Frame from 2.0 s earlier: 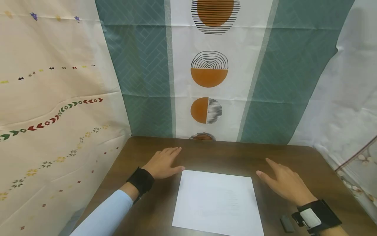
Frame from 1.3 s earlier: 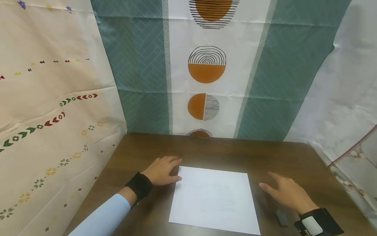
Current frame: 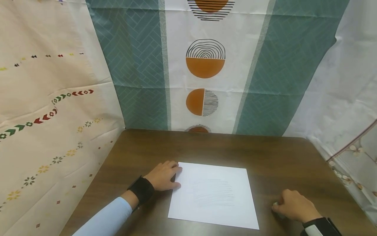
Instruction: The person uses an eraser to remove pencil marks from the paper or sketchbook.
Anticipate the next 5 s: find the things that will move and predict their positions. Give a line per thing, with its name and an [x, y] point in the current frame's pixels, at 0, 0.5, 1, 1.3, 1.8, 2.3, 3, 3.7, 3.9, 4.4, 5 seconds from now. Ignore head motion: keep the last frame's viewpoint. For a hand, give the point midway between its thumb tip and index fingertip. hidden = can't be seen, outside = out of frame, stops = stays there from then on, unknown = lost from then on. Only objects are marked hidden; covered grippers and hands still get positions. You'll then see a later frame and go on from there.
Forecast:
small gray eraser: [277, 208] [258, 186] [240, 175] [228, 170] [222, 166] [220, 166] [217, 163] [217, 157] [216, 157] [207, 165] [198, 171]
left hand: [179, 177] [191, 176] [213, 176] [223, 179] [216, 171] [213, 168] [209, 166] [188, 186] stops
right hand: [275, 207] [254, 185] [235, 175] [226, 169] [222, 168] [219, 167] [213, 164] [214, 160] [212, 159] [203, 167] [195, 175]

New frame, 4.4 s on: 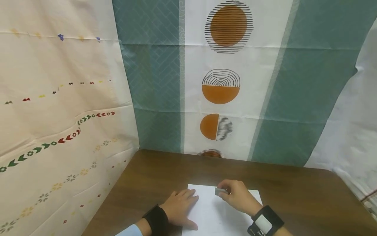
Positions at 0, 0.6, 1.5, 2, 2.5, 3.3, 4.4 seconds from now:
small gray eraser: [221, 191] [212, 198] [211, 200] [245, 200] [223, 196] [202, 202] [237, 199]
right hand: [216, 193] [208, 201] [210, 204] [243, 204] [220, 199] [200, 206] [237, 203]

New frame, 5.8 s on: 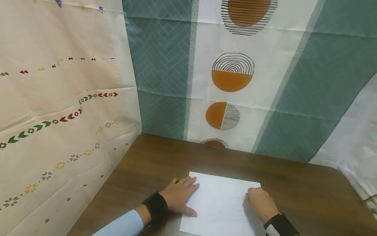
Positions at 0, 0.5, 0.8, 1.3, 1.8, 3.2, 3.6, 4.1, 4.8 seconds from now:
small gray eraser: [248, 195] [217, 189] [203, 192] [219, 193] [255, 199] [228, 193] [248, 195] [212, 186] [237, 191]
right hand: [247, 200] [214, 194] [203, 195] [218, 197] [252, 202] [227, 195] [246, 199] [210, 189] [236, 194]

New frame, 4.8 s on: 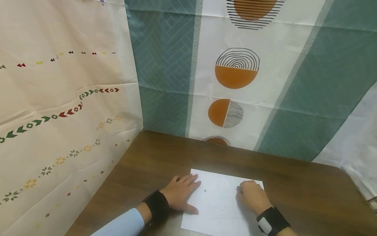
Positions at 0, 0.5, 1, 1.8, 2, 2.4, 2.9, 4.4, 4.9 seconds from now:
small gray eraser: [239, 189] [250, 191] [222, 189] [203, 188] [211, 176] [209, 189] [207, 195] [245, 191] [210, 192]
right hand: [238, 192] [248, 194] [219, 193] [203, 188] [206, 180] [206, 192] [205, 199] [240, 193] [208, 196]

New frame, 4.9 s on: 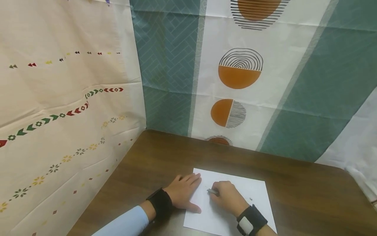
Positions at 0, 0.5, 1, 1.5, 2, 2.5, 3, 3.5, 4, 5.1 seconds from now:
small gray eraser: [213, 191] [210, 192] [241, 192] [242, 191] [226, 191] [247, 195] [234, 189] [213, 185] [227, 188] [234, 189]
right hand: [210, 195] [208, 195] [238, 196] [239, 195] [223, 195] [245, 199] [231, 191] [210, 186] [225, 190] [229, 191]

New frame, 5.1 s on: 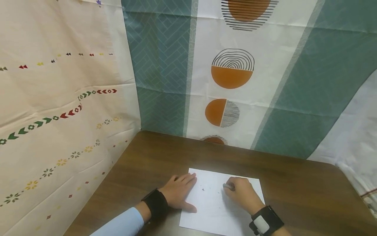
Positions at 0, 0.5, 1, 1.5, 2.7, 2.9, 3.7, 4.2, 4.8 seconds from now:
small gray eraser: [229, 187] [208, 191] [205, 194] [224, 196] [221, 191] [212, 195] [222, 197] [251, 198] [219, 196]
right hand: [224, 189] [204, 194] [203, 197] [222, 200] [218, 194] [208, 197] [220, 200] [250, 202] [215, 199]

